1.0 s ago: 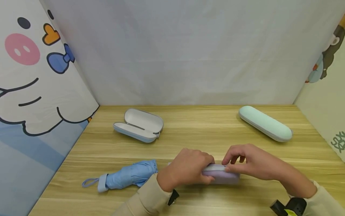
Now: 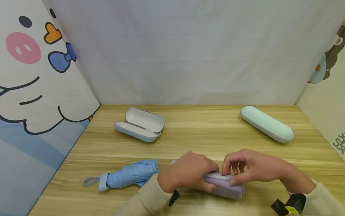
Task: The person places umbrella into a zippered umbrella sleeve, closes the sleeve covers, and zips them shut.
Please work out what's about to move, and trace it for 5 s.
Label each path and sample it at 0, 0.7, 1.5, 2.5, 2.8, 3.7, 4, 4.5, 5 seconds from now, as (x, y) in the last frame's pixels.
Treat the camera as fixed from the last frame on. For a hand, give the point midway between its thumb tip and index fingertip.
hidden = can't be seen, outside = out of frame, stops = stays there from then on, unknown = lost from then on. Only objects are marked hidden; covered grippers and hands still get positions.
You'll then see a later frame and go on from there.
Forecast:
purple zippered case: (209, 181) (208, 180) (210, 173) (214, 167) (214, 173) (211, 161) (209, 156) (211, 149) (225, 155)
left hand: (209, 178) (208, 176) (207, 165) (207, 152) (210, 147) (199, 134) (196, 131) (192, 128) (200, 144)
right hand: (223, 174) (226, 169) (237, 156) (233, 142) (226, 141) (221, 147) (224, 153) (233, 154) (244, 140)

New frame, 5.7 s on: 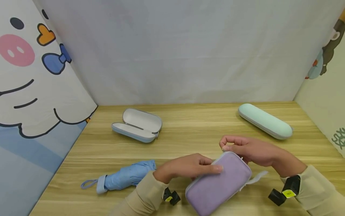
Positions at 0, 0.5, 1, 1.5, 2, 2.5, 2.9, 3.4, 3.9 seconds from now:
purple zippered case: (219, 184) (216, 183) (212, 178) (210, 168) (208, 164) (207, 158) (208, 152) (206, 142) (215, 129)
left hand: (214, 168) (213, 167) (210, 162) (207, 153) (204, 148) (201, 143) (201, 140) (195, 136) (200, 140)
right hand: (220, 148) (219, 146) (224, 142) (231, 144) (229, 147) (229, 136) (205, 141) (201, 134) (206, 124)

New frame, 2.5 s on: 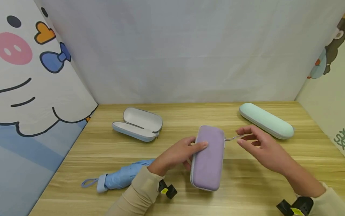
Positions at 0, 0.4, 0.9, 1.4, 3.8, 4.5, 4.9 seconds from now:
purple zippered case: (208, 158) (208, 152) (207, 142) (216, 128) (218, 122) stops
light blue zippered case: (137, 126) (137, 126) (137, 126) (137, 126) (171, 128) (215, 164) (223, 163)
left hand: (202, 143) (202, 140) (196, 136) (201, 139) (192, 121) unknown
right hand: (230, 136) (205, 141) (202, 134) (207, 123) (189, 145) (235, 183) (242, 185)

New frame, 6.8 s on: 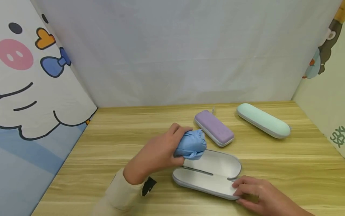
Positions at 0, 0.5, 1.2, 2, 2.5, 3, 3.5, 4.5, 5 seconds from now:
folded blue umbrella: (170, 158) (213, 146) (218, 178) (212, 181) (212, 180) (212, 180) (212, 180) (211, 177) (212, 177)
left hand: (185, 142) (218, 139) (230, 171) (221, 176) (211, 159) (201, 167) stops
right hand: (229, 195) (230, 186) (243, 163) (228, 156) (228, 156) (227, 156) (235, 171) (220, 166) (216, 168)

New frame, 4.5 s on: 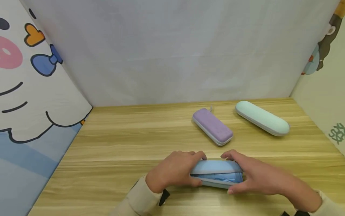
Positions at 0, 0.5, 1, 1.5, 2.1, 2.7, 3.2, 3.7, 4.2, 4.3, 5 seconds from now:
light blue zippered case: (209, 173) (209, 171) (210, 171) (219, 146) (208, 149) (210, 155) (214, 171) (215, 179) (215, 178) (215, 178) (210, 172)
left hand: (200, 168) (200, 168) (202, 166) (194, 139) (206, 140) (205, 142) (213, 160) (213, 170) (213, 172) (213, 172) (209, 165)
right hand: (219, 166) (215, 168) (214, 168) (223, 151) (215, 155) (216, 157) (214, 130) (209, 149) (212, 143) (213, 143) (218, 136)

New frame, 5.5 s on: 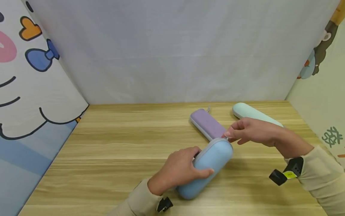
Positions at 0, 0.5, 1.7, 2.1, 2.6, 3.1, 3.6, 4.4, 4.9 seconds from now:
light blue zippered case: (205, 168) (206, 167) (206, 167) (205, 172) (204, 172) (201, 162) (197, 152) (193, 149) (192, 147)
left hand: (204, 162) (204, 159) (203, 147) (200, 143) (196, 141) (189, 133) (181, 128) (177, 127) (175, 128)
right hand: (221, 136) (225, 139) (218, 147) (212, 146) (209, 143) (210, 148) (215, 156) (218, 160) (216, 159)

